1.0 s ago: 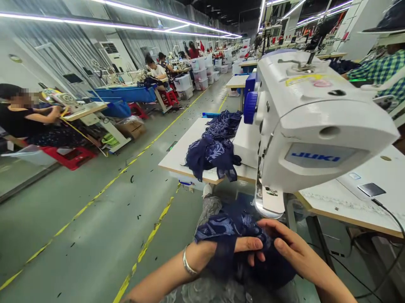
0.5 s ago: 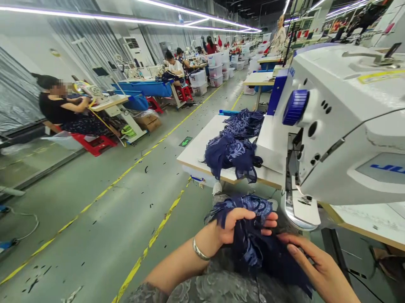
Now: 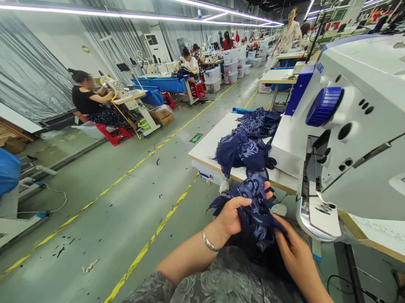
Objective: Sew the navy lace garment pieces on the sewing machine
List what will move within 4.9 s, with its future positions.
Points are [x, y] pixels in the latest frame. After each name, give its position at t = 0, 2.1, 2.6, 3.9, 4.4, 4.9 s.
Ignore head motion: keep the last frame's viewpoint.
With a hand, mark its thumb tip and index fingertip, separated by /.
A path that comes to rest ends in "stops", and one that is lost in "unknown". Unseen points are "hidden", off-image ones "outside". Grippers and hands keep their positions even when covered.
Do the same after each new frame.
navy lace garment: [256, 215] [266, 228] [275, 259] [278, 228] [296, 235] [272, 202]
left hand: [251, 203]/[265, 186] [246, 227]/[250, 236] [281, 277]/[284, 286] [258, 193]/[258, 201] [316, 268]/[303, 260] [301, 206]/[290, 204]
right hand: [274, 232]/[269, 217] [276, 240]/[274, 237] [290, 255]/[286, 247] [394, 282]/[384, 296] [345, 249]/[343, 258] [348, 219]/[350, 230]

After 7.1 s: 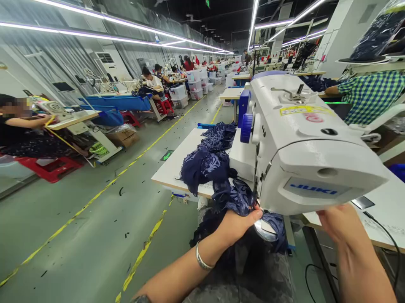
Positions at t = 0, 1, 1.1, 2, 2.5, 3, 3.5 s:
left hand: [262, 211]/[259, 209] [263, 210]/[262, 207] [263, 210]/[262, 208] [266, 212]/[264, 209] [262, 210]/[262, 206] [258, 202]/[255, 202] [258, 202]/[256, 203]

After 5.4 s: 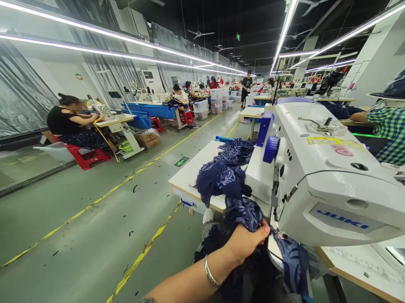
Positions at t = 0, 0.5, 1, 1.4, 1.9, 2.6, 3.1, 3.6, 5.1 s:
navy lace garment: [250, 223] [252, 223] [254, 224] [257, 230] [229, 240] [195, 206] [243, 290] [259, 271] [252, 220]
left hand: [272, 228]/[267, 228] [269, 226]/[266, 229] [274, 236]/[270, 236] [276, 244]/[272, 247] [231, 207]/[227, 216] [193, 175]/[206, 184] [264, 264]/[271, 302] [251, 231]/[253, 252] [275, 230]/[271, 228]

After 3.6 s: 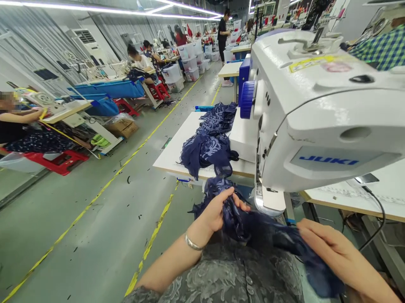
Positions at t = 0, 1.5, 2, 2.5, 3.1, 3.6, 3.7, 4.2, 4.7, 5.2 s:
navy lace garment: [247, 223] [237, 183] [238, 182] [239, 182] [237, 186] [235, 187] [236, 187] [236, 186] [237, 187] [237, 183]
left hand: [236, 193]/[240, 209] [259, 186]/[256, 185] [261, 186]/[255, 180] [259, 186]/[254, 180] [264, 191]/[261, 187] [271, 196]/[267, 193] [271, 195]/[267, 193] [270, 194]/[266, 193] [271, 192]/[266, 185] [273, 188]/[270, 184]

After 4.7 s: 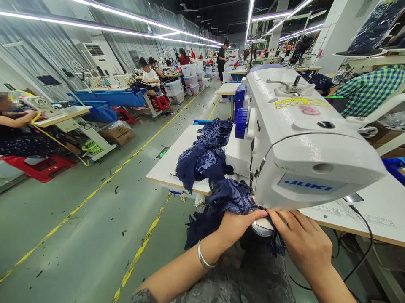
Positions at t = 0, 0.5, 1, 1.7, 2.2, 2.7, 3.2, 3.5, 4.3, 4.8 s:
left hand: [264, 210]/[259, 202] [266, 206]/[263, 202] [263, 204]/[258, 200] [251, 203]/[250, 200] [250, 205]/[251, 203] [252, 202]/[243, 213] [252, 203]/[243, 213] [251, 202]/[243, 211] [252, 203]/[244, 213] [250, 199]/[243, 206]
right hand: [282, 218]/[272, 210] [270, 208]/[266, 208] [266, 207]/[259, 194] [280, 208]/[273, 201] [280, 209]/[273, 198] [279, 209]/[274, 200] [280, 210]/[276, 206] [280, 210]/[278, 208] [279, 209]/[277, 209] [277, 208]/[275, 206]

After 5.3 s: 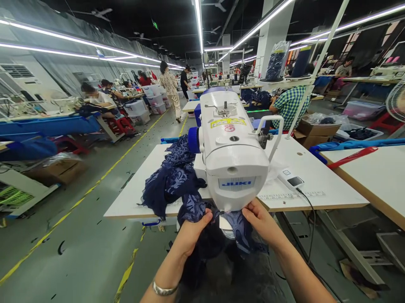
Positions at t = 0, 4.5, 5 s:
navy lace garment: [206, 221] [167, 226] [168, 227]
left hand: [212, 212]/[208, 210] [177, 218]/[178, 223] [178, 219]/[180, 223]
right hand: [242, 209]/[243, 207] [256, 153]/[257, 153] [256, 168]/[257, 170]

